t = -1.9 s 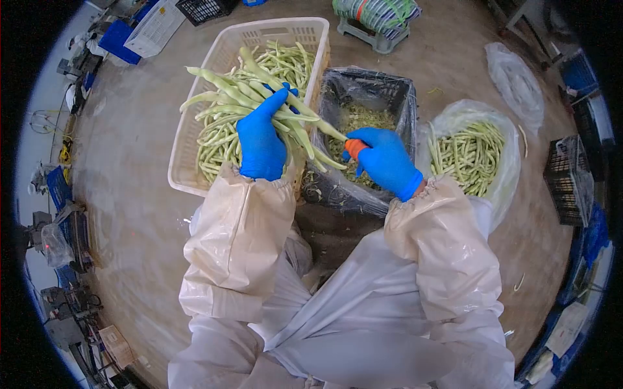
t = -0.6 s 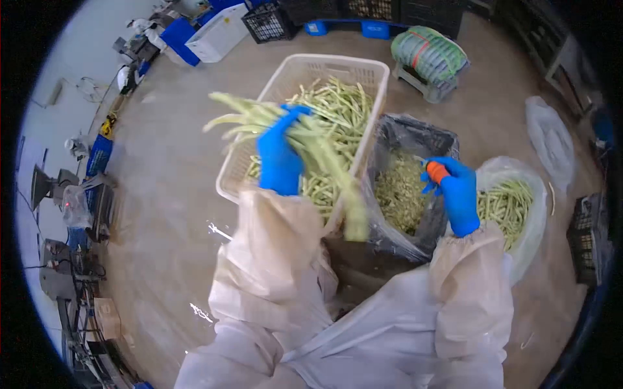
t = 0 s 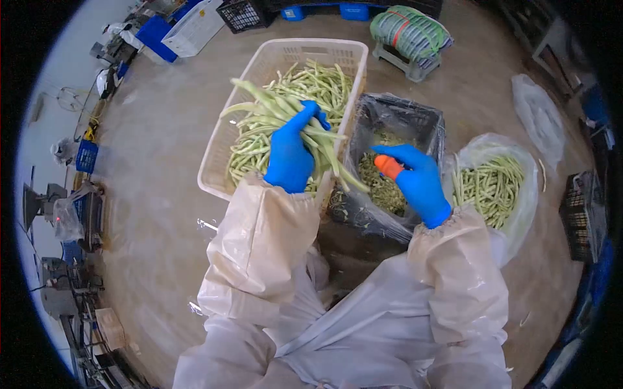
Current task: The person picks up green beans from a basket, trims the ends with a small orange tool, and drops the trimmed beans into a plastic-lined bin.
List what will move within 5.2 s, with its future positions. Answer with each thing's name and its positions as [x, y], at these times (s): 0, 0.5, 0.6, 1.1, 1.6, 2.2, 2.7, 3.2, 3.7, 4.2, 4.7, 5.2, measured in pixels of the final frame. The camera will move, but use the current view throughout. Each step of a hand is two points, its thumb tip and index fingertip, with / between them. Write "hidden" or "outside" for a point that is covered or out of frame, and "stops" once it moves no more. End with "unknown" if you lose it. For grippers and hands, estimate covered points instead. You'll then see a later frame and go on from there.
bunch of green beans: [294, 119] [365, 152] [363, 149] [359, 142] [301, 126] [300, 126] [385, 149] [361, 142] [242, 122] [335, 135] [310, 126] [368, 149]
orange thumb cutter: [387, 166] [399, 161] [399, 165] [411, 152] [383, 177] [412, 154] [399, 172] [412, 162] [421, 152] [378, 179] [382, 180] [421, 149]
green bean: hidden hidden hidden hidden [344, 164] [381, 116] hidden hidden hidden hidden hidden hidden
left hand: [310, 108]/[315, 109] [390, 173]/[384, 156] [386, 171]/[378, 152] [388, 160]/[385, 147] [316, 110]/[320, 107] [326, 117]/[323, 113] [385, 166]/[381, 149] [386, 160]/[382, 146] [247, 100]/[243, 93] [358, 132]/[361, 115] [330, 114]/[333, 106] [376, 171]/[365, 154]
right hand: [382, 163]/[381, 151] [396, 160]/[390, 147] [397, 163]/[390, 153] [408, 147]/[399, 143] [377, 173]/[371, 172] [407, 150]/[401, 146] [393, 166]/[392, 160] [410, 157]/[397, 156] [419, 141]/[422, 126] [374, 176]/[367, 165] [373, 177]/[370, 177] [418, 144]/[412, 127]

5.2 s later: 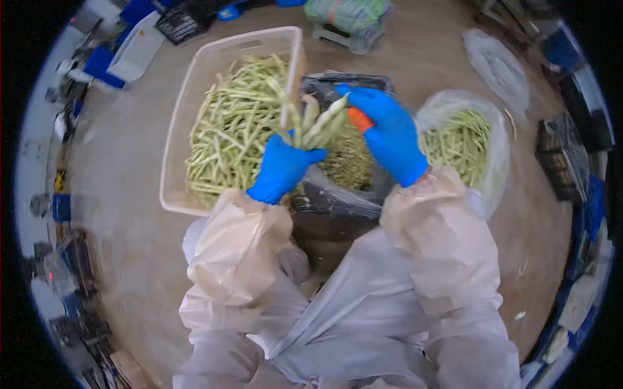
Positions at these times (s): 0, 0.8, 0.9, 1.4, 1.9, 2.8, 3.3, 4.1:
bunch of green beans: [307, 131] [279, 129] [258, 126] [239, 129] [277, 118] [274, 130] [217, 126] [312, 140]
orange thumb cutter: [358, 119] [366, 114] [366, 117] [332, 154] [346, 139] [356, 130] [355, 120] [350, 133]
green bean: hidden [308, 136] [287, 128] [267, 112] [327, 97] [319, 130] hidden hidden
left hand: [319, 152]/[306, 136] [304, 127]/[304, 118] [271, 111]/[273, 100] [233, 105]/[236, 93] [317, 132]/[311, 110] [323, 136]/[317, 122] [243, 102]/[247, 93] [338, 153]/[329, 133]
right hand: [353, 114]/[343, 98] [362, 111]/[354, 110] [363, 114]/[360, 111] [325, 151]/[315, 154] [349, 137]/[344, 127] [344, 134]/[333, 127] [352, 114]/[353, 97] [339, 126]/[335, 125]

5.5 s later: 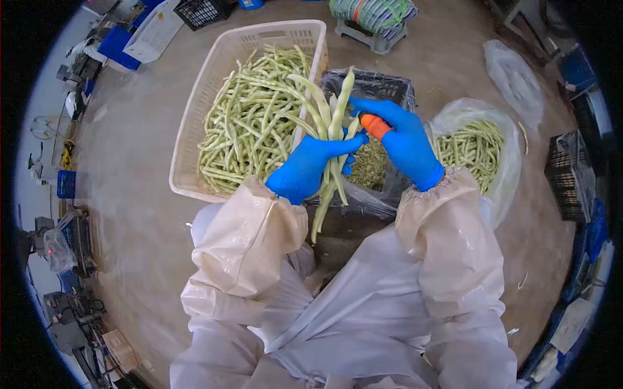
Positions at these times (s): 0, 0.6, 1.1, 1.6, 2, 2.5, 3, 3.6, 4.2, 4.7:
bunch of green beans: [331, 136] [323, 131] [323, 124] [249, 114] [249, 112] [327, 111] [316, 114] [211, 110] [338, 139] [315, 121]
orange thumb cutter: [374, 125] [378, 142] [383, 124] [364, 138] [333, 172] [372, 137] [372, 130] [377, 123] [381, 124] [383, 130]
left hand: [359, 142]/[360, 141] [352, 151]/[350, 142] [354, 131]/[359, 127] [236, 87]/[246, 75] [242, 89]/[251, 76] [337, 124]/[330, 105] [344, 123]/[339, 117] [218, 88]/[223, 73] [366, 152]/[376, 152] [344, 138]/[348, 135]
right hand: [368, 122]/[360, 108] [372, 141]/[366, 138] [377, 121]/[367, 122] [360, 141]/[354, 123] [325, 169]/[317, 171] [367, 134]/[364, 129] [362, 127]/[354, 126] [373, 117]/[375, 99] [377, 120]/[367, 105] [376, 127]/[369, 123]

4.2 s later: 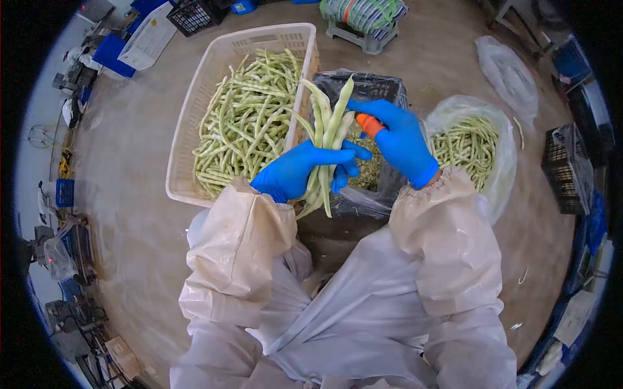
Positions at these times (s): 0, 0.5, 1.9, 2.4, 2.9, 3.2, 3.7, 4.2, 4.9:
bunch of green beans: [326, 141] [304, 124] [228, 118] [266, 109] [337, 130] [292, 115] [195, 121] [284, 114] [293, 116]
orange thumb cutter: [369, 124] [371, 130] [360, 133] [368, 130] [359, 148] [358, 137] [411, 101] [363, 125] [352, 137]
green bean: [341, 136] [338, 134] [266, 108] [318, 107] hidden hidden hidden hidden hidden
left hand: [353, 153]/[365, 152] [333, 140]/[337, 136] [224, 94]/[234, 79] [298, 119]/[304, 116] [329, 139]/[327, 130] [329, 120]/[327, 117] [192, 92]/[202, 81] [320, 121]/[323, 109] [327, 127]/[327, 119]
right hand: [365, 120]/[355, 106] [364, 127]/[357, 124] [355, 128]/[346, 111] [362, 126]/[360, 119] [353, 139]/[347, 130] [353, 130]/[347, 127] [408, 98]/[409, 92] [356, 119]/[351, 103] [346, 134]/[342, 122]

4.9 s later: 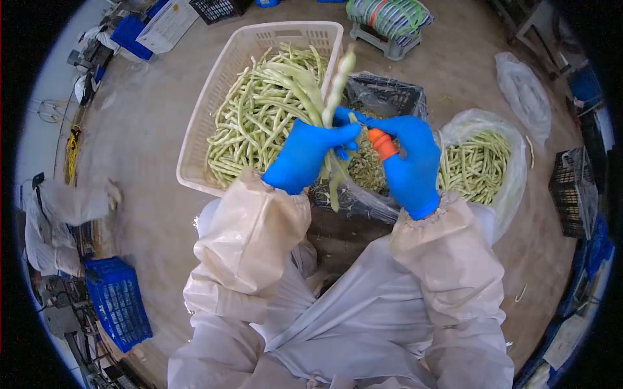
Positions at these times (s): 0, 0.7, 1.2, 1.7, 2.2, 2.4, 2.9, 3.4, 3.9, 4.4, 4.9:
bunch of green beans: [323, 115] [260, 95] [338, 127] [338, 127] [288, 105] [289, 104] [296, 108] [296, 101] [344, 121] [292, 106] [271, 110]
orange thumb cutter: [382, 143] [399, 133] [406, 129] [402, 131] [391, 149] [378, 142] [371, 154] [396, 135] [379, 143] [402, 131] [374, 142]
green bean: hidden hidden [367, 125] [367, 130] [311, 110] [313, 110] [323, 112] [368, 106] hidden hidden hidden
left hand: [357, 129]/[356, 122] [276, 82]/[293, 86] [360, 139]/[350, 143] [357, 144]/[353, 146] [300, 93]/[313, 87] [304, 93]/[316, 86] [317, 98]/[323, 88] [326, 109]/[325, 93] [361, 139]/[360, 133] [329, 103]/[334, 103] [282, 84]/[294, 76]
right hand: [376, 139]/[374, 126] [401, 121]/[405, 102] [403, 124]/[395, 104] [398, 126]/[395, 122] [390, 138]/[386, 126] [372, 141]/[364, 136] [366, 154]/[359, 153] [396, 131]/[397, 125] [372, 137]/[371, 134] [394, 125]/[387, 120] [367, 140]/[363, 126]

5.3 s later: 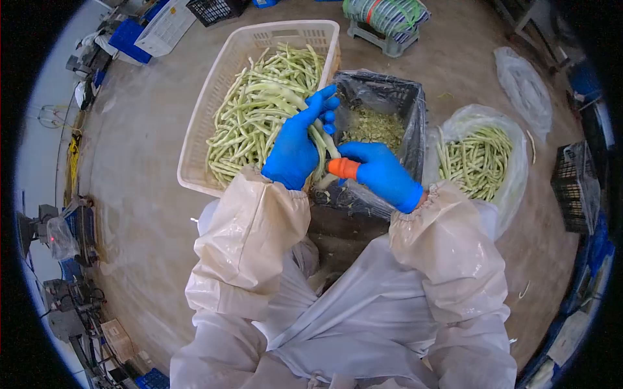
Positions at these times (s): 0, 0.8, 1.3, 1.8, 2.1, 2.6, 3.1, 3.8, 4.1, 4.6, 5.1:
bunch of green beans: [307, 117] [298, 113] [305, 114] [327, 121] [328, 121] [356, 120] [329, 106] [289, 103] [334, 121] [345, 112] [332, 107]
orange thumb cutter: [343, 168] [366, 161] [423, 111] [389, 124] [383, 127] [373, 146] [377, 134] [395, 119] [399, 115] [377, 140] [380, 129]
green bean: [321, 131] [329, 118] [313, 115] [331, 111] [331, 112] [368, 104] [335, 91] [335, 109] [336, 116] [349, 103] [330, 97]
pale bean end piece: hidden [345, 157] [403, 111] [364, 117] [358, 125] [357, 122] [355, 120] hidden hidden hidden hidden
left hand: [316, 95]/[333, 91] [323, 105]/[336, 98] [307, 96]/[329, 95] [354, 120]/[359, 110] [353, 122]/[359, 115] [356, 141]/[351, 127] [356, 122]/[352, 120] [292, 83]/[317, 90] [339, 109]/[364, 124] [360, 136]/[359, 133] [355, 123]/[356, 122]
right hand: [334, 167]/[334, 163] [362, 159]/[354, 150] [419, 104]/[415, 95] [384, 118]/[374, 108] [381, 120]/[376, 108] [371, 144]/[369, 135] [370, 132]/[369, 127] [392, 115]/[392, 106] [396, 108]/[395, 95] [374, 137]/[372, 130] [376, 124]/[368, 121]

